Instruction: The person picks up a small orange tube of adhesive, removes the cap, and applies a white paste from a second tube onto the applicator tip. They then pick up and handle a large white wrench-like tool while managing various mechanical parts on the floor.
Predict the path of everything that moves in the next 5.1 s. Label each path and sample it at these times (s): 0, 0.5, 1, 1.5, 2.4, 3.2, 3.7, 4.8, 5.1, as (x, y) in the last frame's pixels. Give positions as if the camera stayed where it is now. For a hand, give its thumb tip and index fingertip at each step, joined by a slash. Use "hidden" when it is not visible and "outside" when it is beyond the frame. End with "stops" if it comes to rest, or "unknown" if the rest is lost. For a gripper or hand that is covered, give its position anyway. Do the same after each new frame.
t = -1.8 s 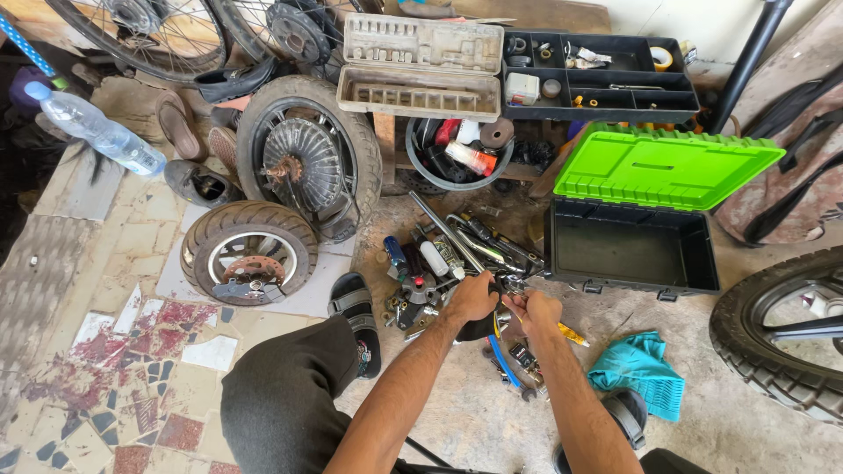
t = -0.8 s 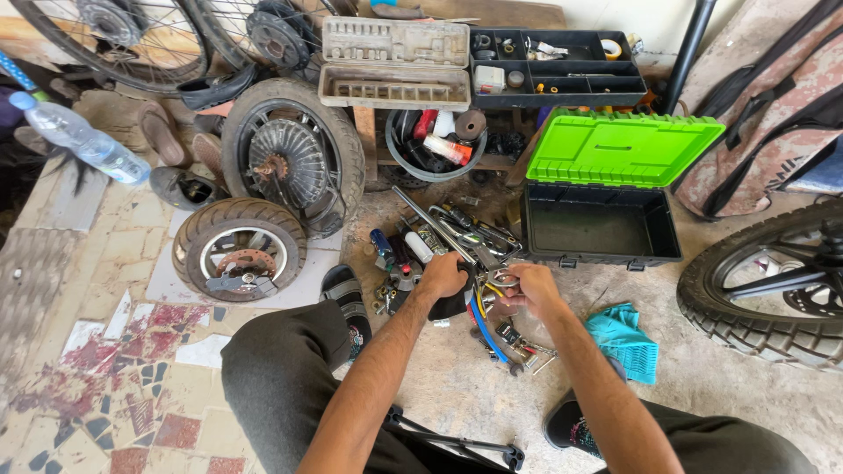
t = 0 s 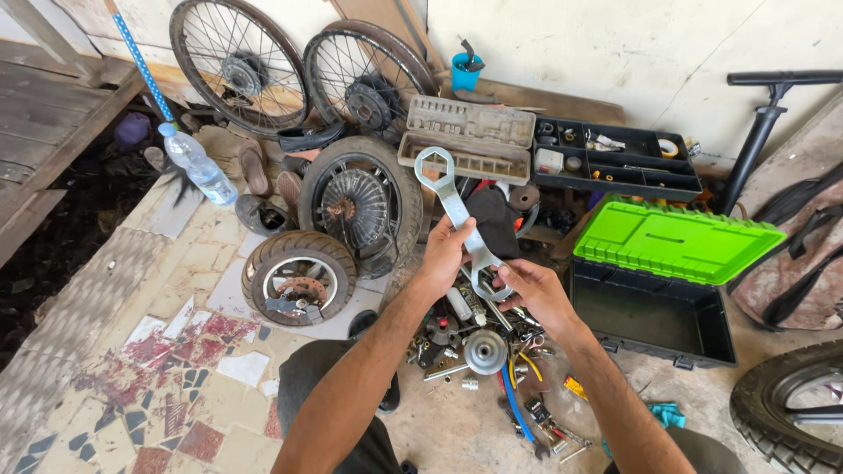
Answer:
large silver double-ended ring wrench: (462, 221) (520, 234) (530, 250) (538, 251) (518, 238) (539, 262) (537, 252) (549, 283) (536, 276)
black cloth rag: (493, 221) (550, 252) (592, 261) (544, 258) (578, 265) (560, 268) (565, 268) (589, 256) (555, 280)
left hand: (470, 222)/(472, 221) (526, 240)/(528, 237) (554, 244)/(552, 251) (567, 271)/(560, 245) (549, 249)/(543, 242) (538, 247)/(558, 259) (559, 271)/(562, 253) (559, 279)/(571, 280) (543, 280)/(554, 270)
right hand: (504, 270)/(492, 267) (549, 262)/(545, 249) (598, 259)/(601, 243) (537, 311)/(544, 269) (622, 256)/(624, 255) (563, 279)/(547, 268) (594, 262)/(586, 264) (586, 271)/(605, 238) (549, 300)/(552, 262)

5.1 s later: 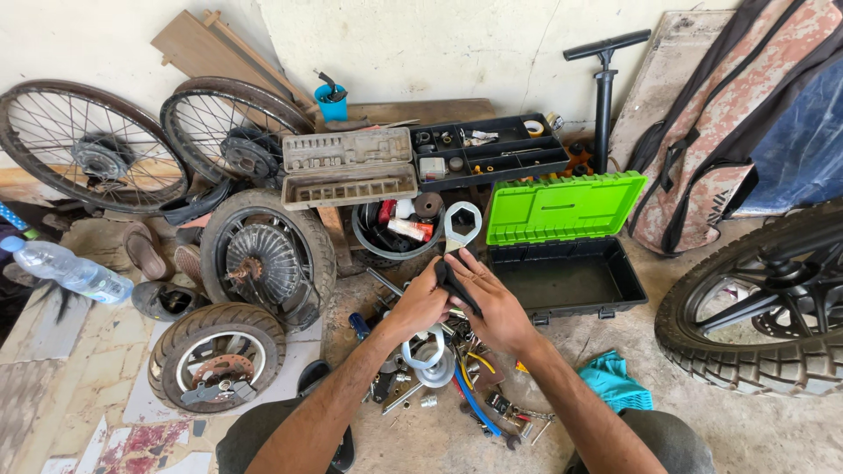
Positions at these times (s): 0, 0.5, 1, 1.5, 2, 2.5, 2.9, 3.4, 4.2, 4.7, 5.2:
large silver double-ended ring wrench: (443, 283) (466, 298) (435, 280) (442, 310) (433, 287) (442, 261) (451, 284) (417, 260) (420, 273) (418, 311) (435, 297)
black cloth rag: (456, 283) (500, 248) (507, 246) (478, 283) (496, 246) (476, 259) (508, 243) (462, 260) (494, 242) (453, 287) (483, 252)
left hand: (449, 285)/(458, 272) (476, 304)/(483, 294) (439, 286)/(446, 280) (457, 317)/(458, 300) (437, 294)/(446, 291) (449, 272)/(456, 265) (462, 291)/(467, 287) (427, 268)/(434, 268) (428, 281)/(434, 285) (422, 313)/(419, 312) (442, 300)/(436, 292)
right hand: (456, 304)/(447, 267) (497, 255)/(501, 231) (500, 246)/(510, 227) (458, 275)/(480, 281) (489, 230)/(491, 250) (472, 239)/(455, 256) (507, 223)/(492, 228) (451, 243)/(438, 257) (482, 231)/(472, 238) (437, 293)/(449, 273) (479, 236)/(478, 244)

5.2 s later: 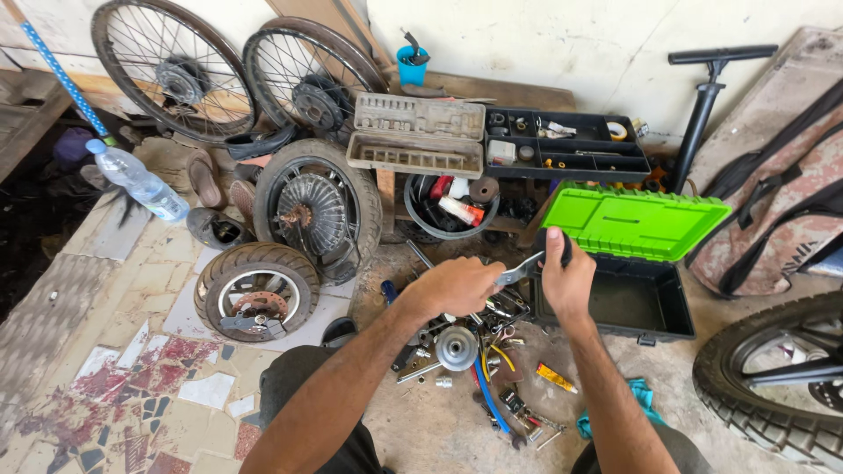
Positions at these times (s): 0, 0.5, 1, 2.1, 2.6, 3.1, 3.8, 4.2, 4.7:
large silver double-ended ring wrench: (490, 284) (487, 295) (491, 279) (519, 259) (509, 235) (514, 245) (487, 225) (470, 218) (512, 238)
black cloth rag: (551, 249) (536, 260) (502, 258) (530, 260) (509, 275) (518, 270) (511, 274) (502, 270) (522, 267)
left hand: (498, 290)/(492, 280) (510, 291)/(515, 272) (502, 234)/(508, 257) (515, 229)/(533, 225) (466, 198)/(518, 191) (475, 214)/(519, 205) (479, 207)/(499, 197) (459, 192)/(476, 185) (516, 224)/(532, 224)
right hand: (550, 232)/(546, 240) (510, 254)/(510, 238) (497, 273)/(499, 236) (519, 262)/(538, 221) (500, 288)/(508, 254) (507, 281)/(521, 242) (498, 270)/(504, 255) (496, 269)/(494, 266) (509, 269)/(512, 270)

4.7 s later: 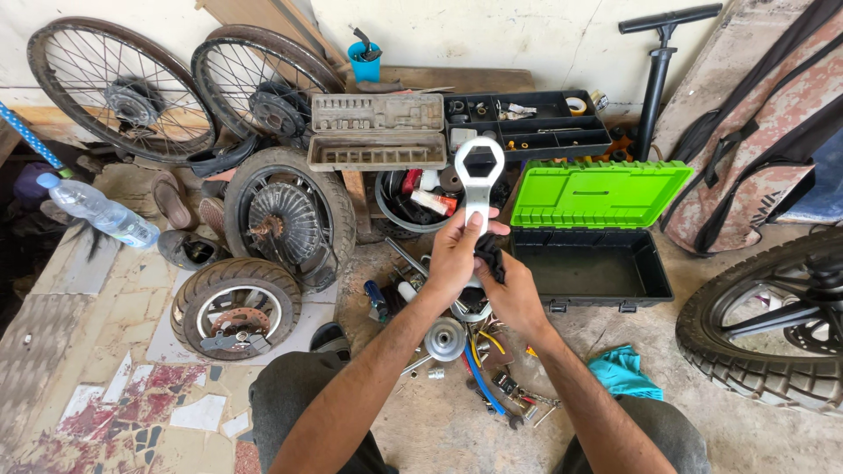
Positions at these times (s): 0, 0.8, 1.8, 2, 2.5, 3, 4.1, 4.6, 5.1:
large silver double-ended ring wrench: (476, 230) (501, 264) (457, 288) (446, 297) (453, 290) (483, 287) (476, 268) (504, 261) (540, 278)
black cloth rag: (489, 258) (549, 241) (526, 278) (519, 302) (512, 289) (541, 279) (552, 261) (550, 270) (577, 249)
left hand: (477, 216)/(494, 215) (505, 253)/(515, 258) (477, 288)/(472, 289) (475, 304)/(469, 303) (478, 293)/(474, 289) (506, 289)/(498, 284) (499, 269)/(489, 265) (524, 250)/(521, 257) (542, 245)/(567, 266)
right hand: (476, 262)/(479, 262) (572, 220)/(537, 218) (517, 275)/(525, 265) (508, 300)/(512, 284) (503, 289)/(513, 282) (563, 264)/(548, 262) (553, 249)/(556, 241) (553, 264)/(552, 257) (580, 250)/(592, 232)

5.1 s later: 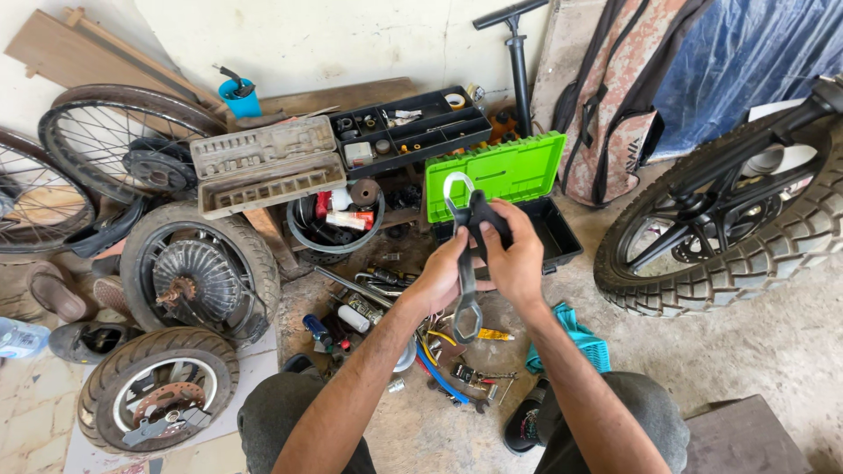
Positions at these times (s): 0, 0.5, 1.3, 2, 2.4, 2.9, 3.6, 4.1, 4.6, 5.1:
large silver double-ended ring wrench: (465, 259) (443, 240) (417, 214) (392, 221) (391, 214) (421, 213) (408, 217) (470, 230) (461, 246) (454, 246)
black cloth rag: (486, 225) (457, 245) (460, 259) (476, 256) (473, 240) (468, 257) (489, 236) (554, 199) (524, 192) (486, 202)
left hand: (459, 229)/(486, 243) (415, 214)/(447, 203) (378, 190)/(426, 199) (344, 211)/(395, 203) (339, 195)/(388, 204) (387, 186)/(430, 207) (356, 210)/(403, 201) (475, 232)/(462, 253) (481, 235)/(475, 257) (469, 234)/(474, 242)
right hand: (489, 225)/(494, 206) (463, 270)/(453, 248) (460, 251)/(458, 251) (472, 255)/(464, 254) (470, 242)/(470, 236) (460, 254)/(462, 243) (482, 232)/(471, 233) (554, 193)/(555, 184) (520, 187)/(520, 182) (491, 222)/(500, 185)

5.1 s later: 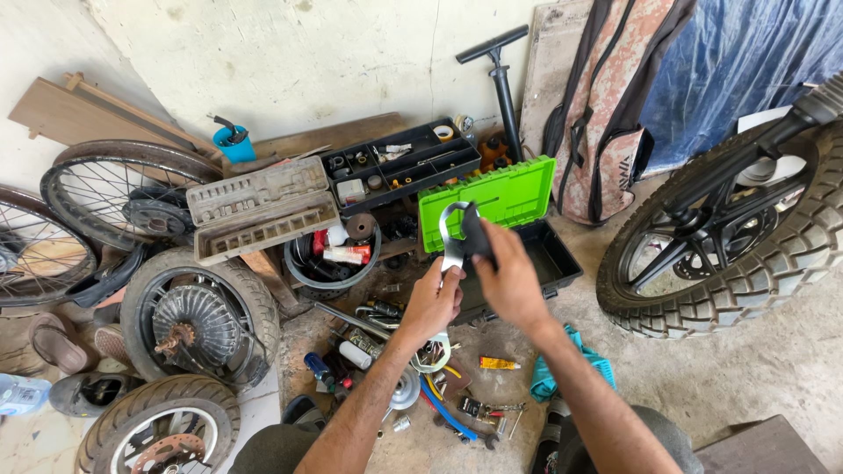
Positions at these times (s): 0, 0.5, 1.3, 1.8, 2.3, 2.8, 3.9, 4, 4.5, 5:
large silver double-ended ring wrench: (445, 283) (451, 279) (464, 280) (468, 281) (461, 289) (455, 294) (461, 283) (462, 281) (439, 305) (441, 302)
black cloth rag: (473, 238) (467, 242) (494, 244) (511, 212) (493, 234) (478, 248) (498, 254) (511, 241) (475, 282) (485, 272)
left hand: (459, 270)/(465, 277) (464, 265)/(464, 261) (476, 263)/(481, 265) (483, 269)/(486, 275) (477, 278)/(475, 276) (475, 283)/(473, 283) (476, 269)/(483, 268) (478, 268)/(484, 278) (472, 307)/(464, 306) (474, 305)/(452, 300)
right hand: (479, 258)/(485, 221) (474, 255)/(476, 236) (493, 250)/(501, 237) (524, 223)/(526, 207) (509, 244)/(499, 230) (497, 268)/(475, 252) (501, 245)/(493, 246) (518, 232)/(506, 234) (480, 294)/(476, 276) (480, 271)/(491, 270)

